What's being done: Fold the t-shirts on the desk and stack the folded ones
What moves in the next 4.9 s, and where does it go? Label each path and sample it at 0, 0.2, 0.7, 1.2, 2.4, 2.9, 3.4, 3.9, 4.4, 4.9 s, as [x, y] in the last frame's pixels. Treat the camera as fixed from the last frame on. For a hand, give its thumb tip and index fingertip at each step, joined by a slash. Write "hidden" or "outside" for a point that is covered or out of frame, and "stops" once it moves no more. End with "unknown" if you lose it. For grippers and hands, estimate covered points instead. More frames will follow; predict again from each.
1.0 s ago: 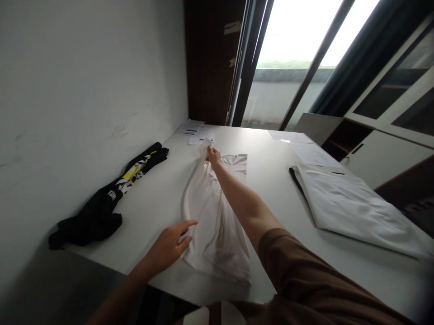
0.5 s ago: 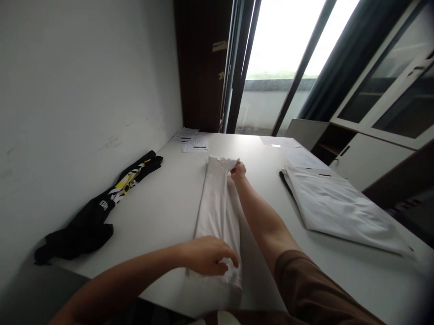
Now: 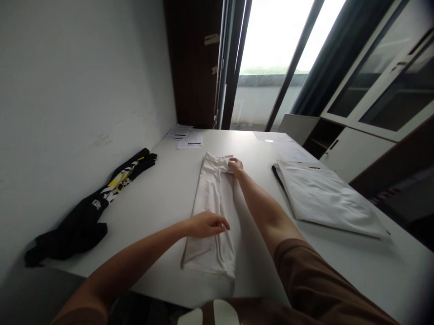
white t-shirt: [213, 208] [214, 205] [216, 209] [216, 213] [221, 210] [223, 216] [223, 213] [222, 214] [221, 214] [220, 209]
left hand: [224, 231]/[230, 233] [222, 234]/[228, 233] [233, 258]/[242, 237] [238, 274]/[248, 249] [244, 280]/[255, 255] [243, 281]/[254, 256] [246, 281]/[255, 256] [242, 280]/[253, 256] [242, 279]/[253, 256] [234, 249]/[241, 231]
right hand: [233, 162]/[231, 160] [237, 163]/[234, 159] [229, 164]/[228, 158] [219, 161]/[217, 160] unknown

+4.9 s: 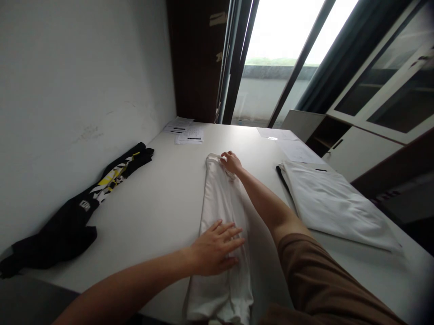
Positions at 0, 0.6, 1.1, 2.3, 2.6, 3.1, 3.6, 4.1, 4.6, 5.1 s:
left hand: [239, 265]/[247, 242] [238, 257]/[242, 234] [236, 257]/[243, 236] stops
right hand: [221, 160]/[222, 157] [239, 161]/[236, 160] [245, 168]/[246, 166] [248, 172]/[248, 169] [249, 174]/[248, 169] [249, 174]/[247, 172] [250, 171]/[247, 166] [236, 173]/[232, 166] [230, 177]/[228, 170] [236, 197]/[232, 188]

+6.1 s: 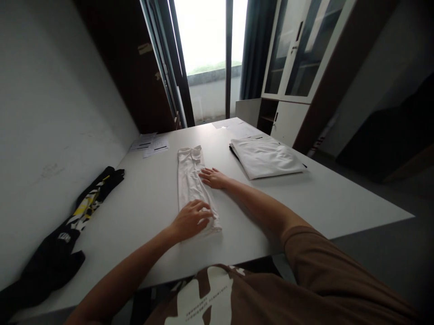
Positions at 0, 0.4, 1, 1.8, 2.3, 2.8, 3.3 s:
left hand: [208, 220]/[214, 217] [218, 231]/[217, 228] [219, 241]/[222, 236] [214, 247]/[225, 233] [205, 230]/[216, 221] [201, 223]/[206, 224] [192, 205]/[192, 207]
right hand: [202, 181]/[198, 175] [203, 181]/[199, 175] [202, 180]/[199, 176] [204, 181]/[199, 179] [203, 181]/[198, 178] [195, 188]/[190, 184] [195, 205]/[186, 200]

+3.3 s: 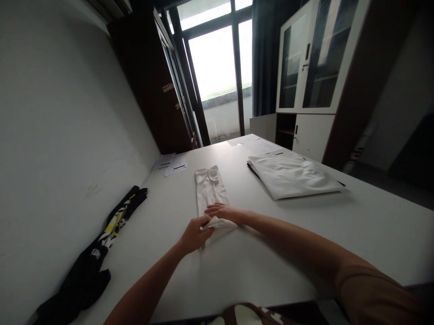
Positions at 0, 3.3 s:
left hand: [213, 228]/[213, 230] [193, 205]/[197, 207]
right hand: [216, 228]/[206, 222] [213, 197]/[214, 203]

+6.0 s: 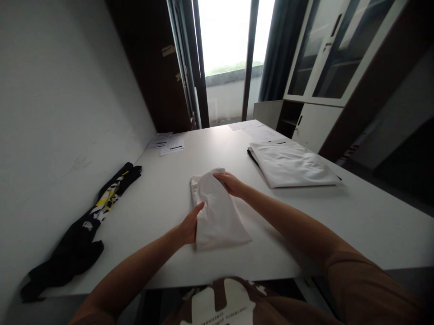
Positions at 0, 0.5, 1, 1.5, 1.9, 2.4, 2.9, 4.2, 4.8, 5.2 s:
white t-shirt: [217, 211] [215, 210] [216, 205] [215, 204] [215, 206] [214, 205] [214, 196] [217, 193] stops
left hand: [205, 202]/[221, 213] [196, 177]/[201, 178] [195, 176]/[194, 170] [193, 178]/[195, 173] [206, 182]/[209, 180] [203, 183]/[202, 176] [197, 179]/[197, 174] [202, 202]/[205, 195] [225, 207]/[232, 198] [230, 215]/[240, 205]
right hand: [211, 174]/[211, 177] [209, 175]/[207, 174] [212, 175]/[214, 175] [215, 172]/[217, 174] [216, 171]/[214, 169] [211, 180]/[207, 177] [217, 174]/[216, 171] [214, 180]/[211, 174] [222, 175]/[221, 168] [222, 175]/[221, 167]

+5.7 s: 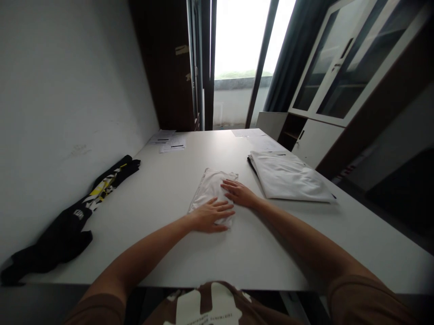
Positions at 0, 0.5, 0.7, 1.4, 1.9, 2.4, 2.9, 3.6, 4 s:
left hand: [228, 231]/[237, 214] [229, 225]/[236, 211] [229, 225]/[236, 211] [218, 202]/[222, 197] [215, 201]/[212, 190] [207, 193]/[204, 184] [204, 192]/[202, 182] [206, 196]/[202, 186] [210, 199]/[210, 189]

